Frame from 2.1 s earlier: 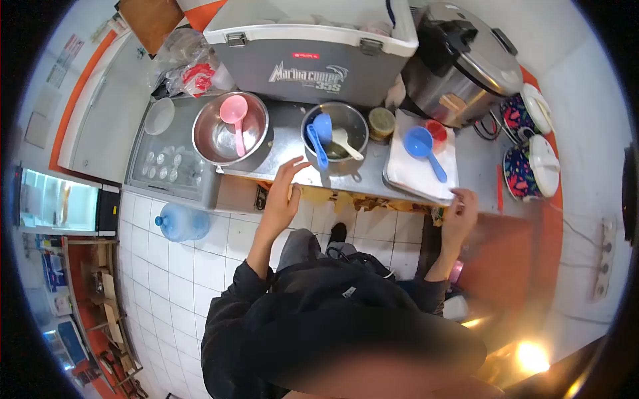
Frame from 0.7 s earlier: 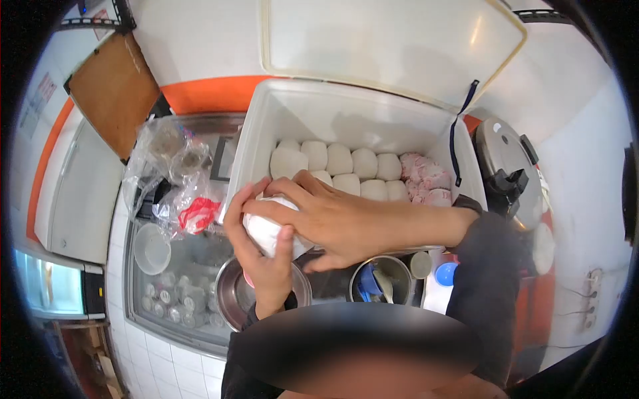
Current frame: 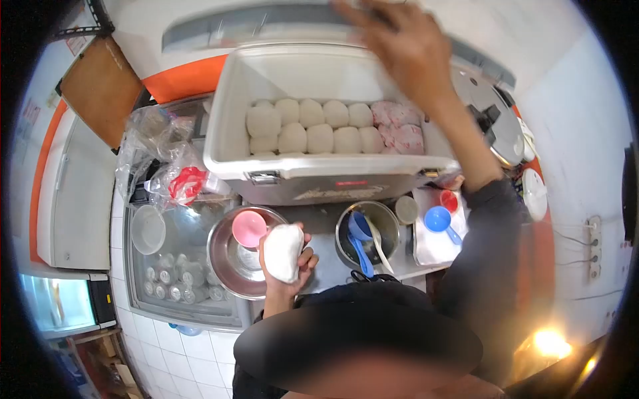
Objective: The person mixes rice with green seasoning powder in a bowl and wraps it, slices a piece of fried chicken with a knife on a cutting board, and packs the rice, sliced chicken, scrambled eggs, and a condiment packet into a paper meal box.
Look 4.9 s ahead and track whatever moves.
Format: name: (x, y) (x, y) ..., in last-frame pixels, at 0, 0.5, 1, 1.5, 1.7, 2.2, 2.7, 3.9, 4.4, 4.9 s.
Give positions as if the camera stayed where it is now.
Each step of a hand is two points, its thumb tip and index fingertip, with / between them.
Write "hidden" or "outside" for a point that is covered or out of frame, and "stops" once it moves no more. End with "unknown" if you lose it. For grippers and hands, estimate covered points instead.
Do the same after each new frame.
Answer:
gray cooler lid: (334, 25) (393, 112) stops
ball of rice: (284, 252) (342, 236) (382, 256) (421, 262) (433, 261) (430, 271) (346, 307) (319, 250) (317, 255) (307, 255)
white rice wrapper: (284, 252) (366, 239) (406, 251) (447, 256) (458, 258) (457, 273) (366, 312) (329, 272) (320, 272) (311, 271)
large blue scoop: (359, 232) (359, 232) (359, 232) (359, 232) (359, 232) (359, 232) (358, 232) (325, 229) stops
left hand: (262, 233)/(295, 224) (340, 249)/(339, 227) (412, 263)/(400, 242) (447, 259)/(434, 243) (463, 264)/(448, 251) (457, 274)/(445, 257) (357, 321)/(353, 303) (304, 274)/(320, 258) (300, 280)/(313, 261) (287, 282)/(301, 261)
right hand: (356, 37)/(345, 5) (387, 245)/(378, 233) (422, 247)/(408, 242) (461, 247)/(447, 239) (466, 245)/(457, 242) (457, 251)/(457, 251) (374, 272)/(366, 268) (337, 314)/(337, 304) (339, 282)/(345, 274) (337, 283)/(339, 276)

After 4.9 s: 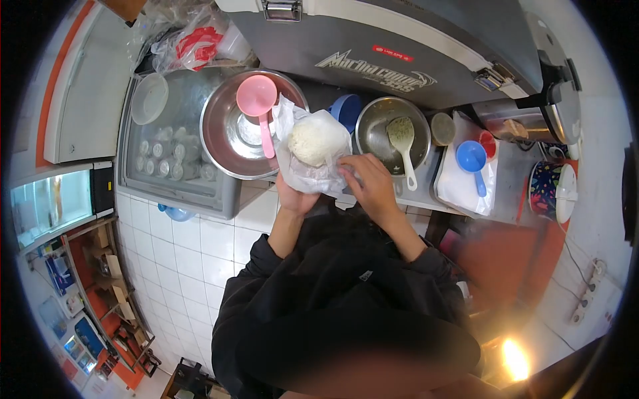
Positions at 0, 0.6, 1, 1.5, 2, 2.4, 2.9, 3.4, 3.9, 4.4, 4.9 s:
ball of rice: (316, 141) (315, 161) (279, 180) (270, 167) (303, 144) (386, 134) (382, 132) stops
white rice wrapper: (313, 151) (320, 161) (289, 175) (270, 163) (294, 145) (344, 133) (257, 125) (314, 155) (472, 189) (490, 207) (483, 197)
large blue scoop: (346, 111) (346, 111) (346, 111) (341, 112) (326, 137) (392, 143) (374, 131) (338, 118) stops
left hand: (279, 158)/(304, 136) (278, 156)/(301, 139) (243, 182)/(263, 164) (229, 184)/(243, 161) (268, 154)/(291, 134) (311, 132)/(338, 123) (224, 153)/(234, 131) (272, 167)/(283, 142) (471, 173)/(466, 158) (487, 175)/(481, 175) (465, 176)/(457, 172)
right hand: (341, 175)/(347, 165) (376, 146)/(379, 141) (335, 139)/(329, 138) (336, 150)/(336, 134) (344, 170)/(358, 139) (406, 161)/(392, 164) (379, 159)/(396, 140) (379, 155)/(401, 119) (493, 188)/(493, 185) (517, 198)/(516, 196) (517, 196)/(511, 193)

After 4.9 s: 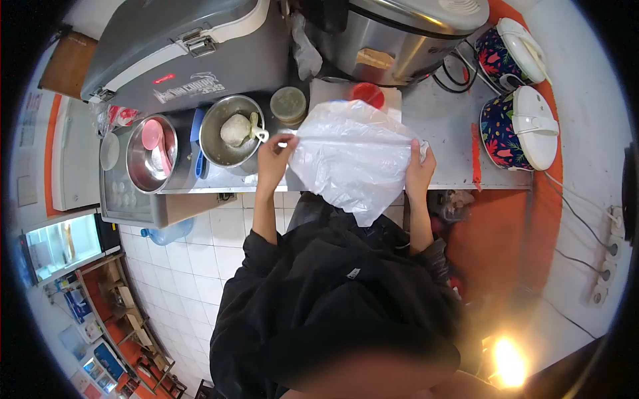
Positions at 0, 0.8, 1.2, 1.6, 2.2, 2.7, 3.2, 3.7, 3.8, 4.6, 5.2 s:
white rice wrapper: (352, 159) (303, 155) (303, 153) (365, 132) (353, 139) (344, 127) stops
small blue scoop: (343, 119) (348, 120) (361, 110) (453, 143) (379, 121) (435, 113) stops
small red cup: (366, 97) (366, 97) (372, 94) (444, 115) (384, 99) stops
jar of green seasoning: (289, 108) (289, 108) (289, 108) (289, 108) (289, 108) (289, 108) (287, 104) (201, 136) (208, 143) (204, 158) (190, 143)
translucent jar lid: (288, 103) (288, 103) (288, 103) (288, 103) (288, 103) (288, 103) (287, 101) (212, 137) (209, 142) (268, 107) (268, 107)
white rice paddle: (257, 128) (257, 128) (257, 128) (257, 128) (257, 128) (257, 128) (257, 128) (257, 128) (257, 128) (257, 128) (198, 123)
left hand: (299, 141)/(297, 140) (271, 128)/(264, 122) (273, 118)/(266, 112) (336, 94)/(332, 92) (330, 108)/(328, 98) (338, 145)/(341, 131) (202, 143)/(213, 142) (171, 155)/(191, 117) (183, 147)/(205, 122) (174, 146)/(204, 136) (162, 142)/(183, 130)
right hand: (410, 142)/(407, 141) (370, 138)/(377, 111) (382, 124)/(378, 107) (445, 144)/(449, 134) (398, 125)/(395, 110) (429, 130)/(441, 120) (273, 116)/(274, 85) (183, 156)/(192, 110) (185, 160)/(187, 116) (255, 111)/(266, 101) (212, 136)/(199, 116)

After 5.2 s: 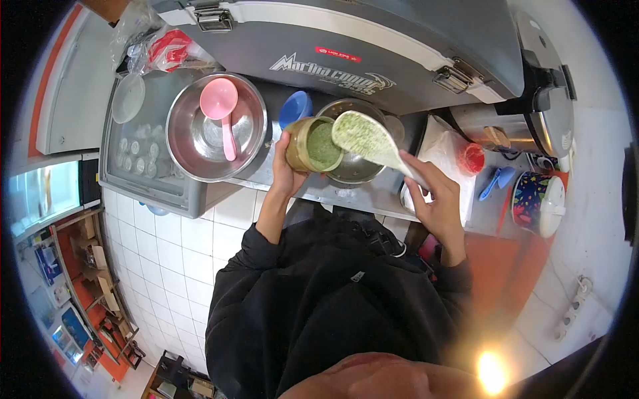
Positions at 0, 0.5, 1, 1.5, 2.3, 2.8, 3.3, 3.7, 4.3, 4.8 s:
jar of green seasoning: (313, 145) (322, 139) (305, 134) (294, 138) (288, 140) (307, 152) (353, 158) (344, 157) (362, 167) (383, 185)
translucent jar lid: (394, 131) (394, 131) (394, 131) (394, 131) (394, 131) (401, 141) (410, 153) (417, 159) (396, 176) (400, 188)
white rice paddle: (371, 143) (370, 146) (381, 137) (370, 137) (370, 125) (354, 135) stops
left hand: (279, 132)/(312, 125) (296, 128)/(319, 115) (267, 131)/(305, 115) (255, 139)/(294, 121) (251, 141)/(289, 124) (267, 143)/(309, 132) (322, 133)/(366, 140) (324, 132)/(370, 138) (342, 139)/(376, 154) (368, 160)/(387, 160)
right hand: (409, 178)/(407, 151) (397, 179)/(393, 158) (404, 167)/(402, 151) (389, 163)/(388, 147) (390, 161)/(385, 143) (386, 145)/(390, 119) (406, 168)/(412, 149) (413, 176)/(422, 156) (399, 199)/(400, 141) (387, 213)/(395, 159)

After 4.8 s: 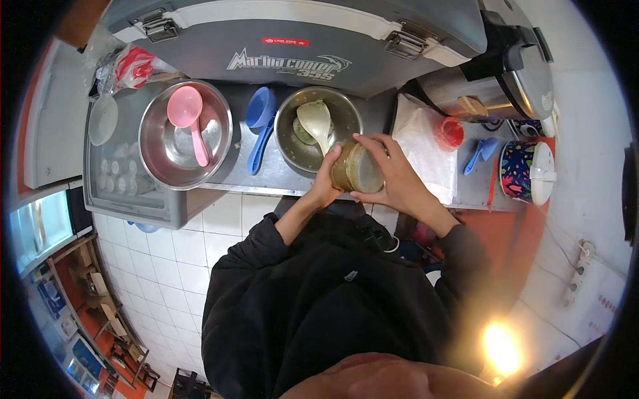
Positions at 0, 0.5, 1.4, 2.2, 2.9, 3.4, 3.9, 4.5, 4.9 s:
ball of rice: (308, 127) (308, 127) (308, 127) (308, 127) (308, 127) (308, 127) (303, 124) (303, 124) (301, 148)
jar of green seasoning: (352, 168) (368, 180) (360, 162) (368, 160) (386, 114) (379, 118) stops
translucent jar lid: (367, 168) (380, 180) (381, 164) (386, 161) (387, 109) (380, 115) stops
white rice paddle: (316, 125) (316, 125) (316, 125) (316, 125) (316, 125) (310, 115) (307, 119) (301, 137) (293, 140)
small steel mixing bowl: (318, 130) (318, 130) (318, 130) (318, 130) (318, 130) (316, 129) (317, 131) (316, 134) (315, 151)
left hand: (334, 144)/(356, 143) (353, 144)/(378, 172) (353, 157)/(357, 137) (371, 173)/(361, 134) (325, 140)/(302, 112) (278, 118)/(276, 105) (278, 120)/(280, 100) (278, 119)/(281, 100) (287, 120)/(293, 109)
right hand: (359, 197)/(358, 138) (386, 206)/(361, 164) (372, 179)/(384, 142) (404, 157)/(396, 138) (374, 126)/(389, 99) (339, 147)/(329, 119) (336, 127)/(329, 119) (318, 142)/(323, 133) (327, 152)/(316, 142)

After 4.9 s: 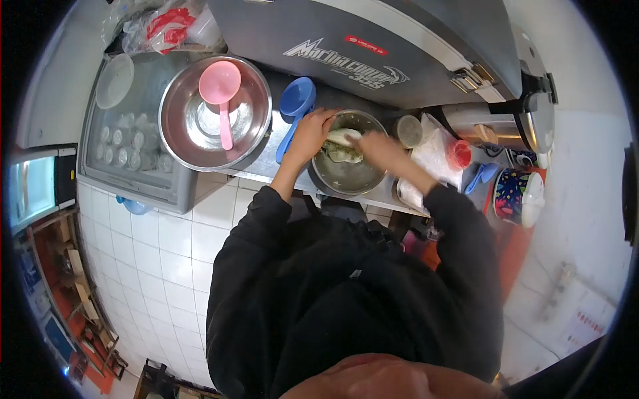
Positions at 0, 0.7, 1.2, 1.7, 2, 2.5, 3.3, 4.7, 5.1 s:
white rice paddle: (345, 138) (358, 150) (343, 140) (356, 160) (355, 146) (347, 147) (341, 147) (350, 148) (359, 176)
left hand: (333, 118)/(339, 108) (330, 114)/(334, 109) (330, 114)/(335, 104) (332, 115)/(337, 109) (329, 111)/(331, 105) (323, 113)/(325, 109) (339, 113)/(342, 107) (337, 115)/(340, 110) (329, 113)/(331, 108)
right hand: (363, 155)/(352, 144) (377, 165)/(364, 147) (364, 158)/(349, 138) (367, 172)/(357, 160) (373, 159)/(367, 150) (360, 162)/(355, 155) (354, 172)/(344, 147) (369, 163)/(365, 151) (367, 180)/(361, 173)

